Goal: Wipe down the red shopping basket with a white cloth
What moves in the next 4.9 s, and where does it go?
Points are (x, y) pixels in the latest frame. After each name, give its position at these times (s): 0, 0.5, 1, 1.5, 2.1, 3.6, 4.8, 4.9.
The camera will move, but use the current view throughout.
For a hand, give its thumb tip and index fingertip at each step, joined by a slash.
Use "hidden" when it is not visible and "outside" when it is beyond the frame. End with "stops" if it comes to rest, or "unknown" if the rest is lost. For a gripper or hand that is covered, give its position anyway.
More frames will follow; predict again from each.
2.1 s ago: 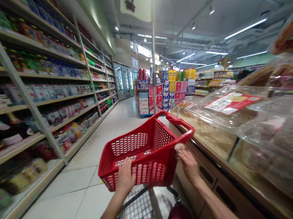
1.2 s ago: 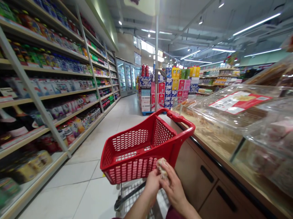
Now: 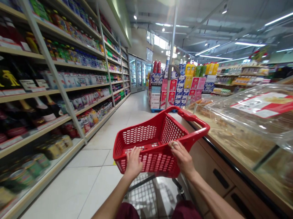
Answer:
white cloth: (174, 145) (148, 155) (124, 179) (141, 160) (155, 170) (211, 132) (180, 144) (181, 142)
red shopping basket cart: (155, 145) (156, 149) (157, 150) (157, 148) (157, 147) (155, 147) (157, 147) (158, 146)
left hand: (138, 163)/(141, 150) (122, 166)/(127, 152) (108, 173)/(115, 155) (127, 162)/(132, 147) (134, 163)/(141, 152) (143, 162)/(148, 150) (146, 165)/(150, 150) (146, 165)/(150, 150)
right hand: (174, 156)/(169, 154) (149, 167)/(143, 166) (121, 179)/(118, 179) (143, 171)/(138, 168) (155, 172)/(150, 171) (207, 143)/(200, 135) (187, 150)/(179, 144) (187, 150)/(179, 144)

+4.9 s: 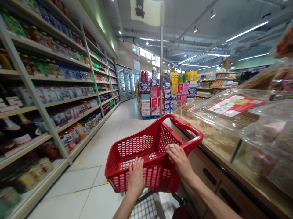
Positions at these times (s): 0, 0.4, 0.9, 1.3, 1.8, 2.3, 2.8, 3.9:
white cloth: (170, 148) (171, 146) (165, 152) (152, 158) (153, 156) (157, 160) (139, 165) (121, 168)
left hand: (139, 177)/(142, 160) (139, 177)/(143, 160) (140, 178)/(144, 160) (134, 182)/(140, 163) (148, 175)/(149, 157) (150, 165)/(156, 157) (137, 168)/(141, 160) (119, 175)/(123, 164)
right hand: (176, 155)/(169, 149) (175, 154)/(168, 149) (168, 158)/(161, 153) (156, 163)/(151, 159) (157, 166)/(151, 153) (171, 157)/(167, 152) (166, 160)/(161, 154) (172, 158)/(169, 151)

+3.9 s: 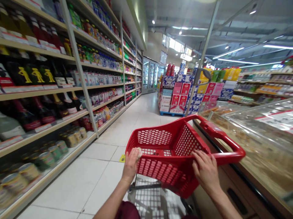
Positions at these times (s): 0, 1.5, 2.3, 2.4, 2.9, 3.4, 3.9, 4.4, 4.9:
white cloth: (138, 153) (150, 154) (149, 154) (165, 156) (188, 156) (186, 157) (182, 157) (179, 156) (167, 155)
left hand: (136, 159)/(140, 151) (147, 160)/(152, 150) (147, 159)/(151, 151) (158, 162)/(163, 153) (181, 162)/(188, 153) (180, 163)/(187, 153) (176, 163)/(184, 154) (170, 162)/(178, 154) (158, 160)/(165, 152)
right hand: (194, 162)/(191, 154) (193, 163)/(191, 156) (195, 165)/(191, 157) (196, 165)/(191, 157) (210, 160)/(206, 152) (210, 164)/(206, 152) (208, 164)/(204, 151) (199, 163)/(193, 155) (189, 163)/(183, 156)

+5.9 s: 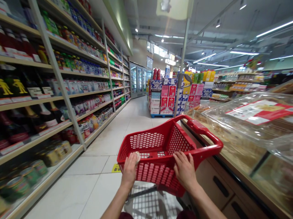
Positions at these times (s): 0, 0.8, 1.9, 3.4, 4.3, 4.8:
white cloth: (137, 157) (155, 154) (164, 153) (151, 155) (146, 156) (151, 155)
left hand: (133, 164)/(138, 154) (152, 161)/(155, 152) (163, 157)/(167, 151) (145, 162)/(151, 154) (139, 164)/(145, 155) (145, 163)/(150, 155)
right hand: (178, 163)/(173, 155) (189, 154)/(186, 148) (198, 152)/(197, 141) (166, 159)/(164, 153) (170, 162)/(166, 154) (171, 163)/(166, 154)

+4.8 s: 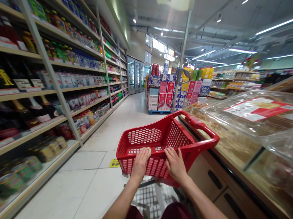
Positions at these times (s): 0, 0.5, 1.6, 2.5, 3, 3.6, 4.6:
white cloth: (148, 151) (148, 152) (136, 152) (141, 152) (135, 159) (159, 169) (165, 178)
red shopping basket cart: (161, 147) (162, 148) (161, 149) (160, 149) (156, 149) (152, 154) (160, 156)
left hand: (142, 159)/(148, 151) (142, 159)/(148, 151) (131, 159)/(138, 151) (138, 158)/(145, 151) (132, 165)/(138, 158) (155, 175)/(160, 164) (163, 173)/(169, 168)
right hand: (168, 159)/(164, 150) (168, 159)/(163, 150) (169, 161)/(164, 151) (170, 161)/(164, 151) (173, 157)/(166, 150) (164, 169)/(161, 158) (163, 186)/(164, 169)

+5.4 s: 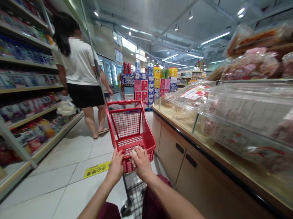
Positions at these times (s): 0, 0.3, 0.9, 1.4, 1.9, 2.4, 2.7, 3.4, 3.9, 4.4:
white cloth: (134, 155) (136, 155) (138, 156) (136, 146) (150, 148) (149, 154) (139, 165) (142, 176) (150, 155) (150, 160)
left hand: (120, 165)/(126, 158) (125, 162)/(125, 159) (136, 151)/(134, 151) (124, 163)/(127, 154) (120, 168)/(126, 159) (118, 170)/(125, 159) (119, 169)/(126, 159) (117, 168)/(124, 159) (116, 168)/(124, 160) (115, 169)/(123, 161)
right hand: (133, 163)/(129, 155) (135, 155)/(133, 151) (131, 162)/(134, 148) (137, 153)/(131, 149) (148, 155)/(143, 150) (156, 163)/(150, 156) (145, 174)/(136, 170) (145, 178)/(136, 174) (155, 170)/(148, 162) (156, 171)/(148, 163)

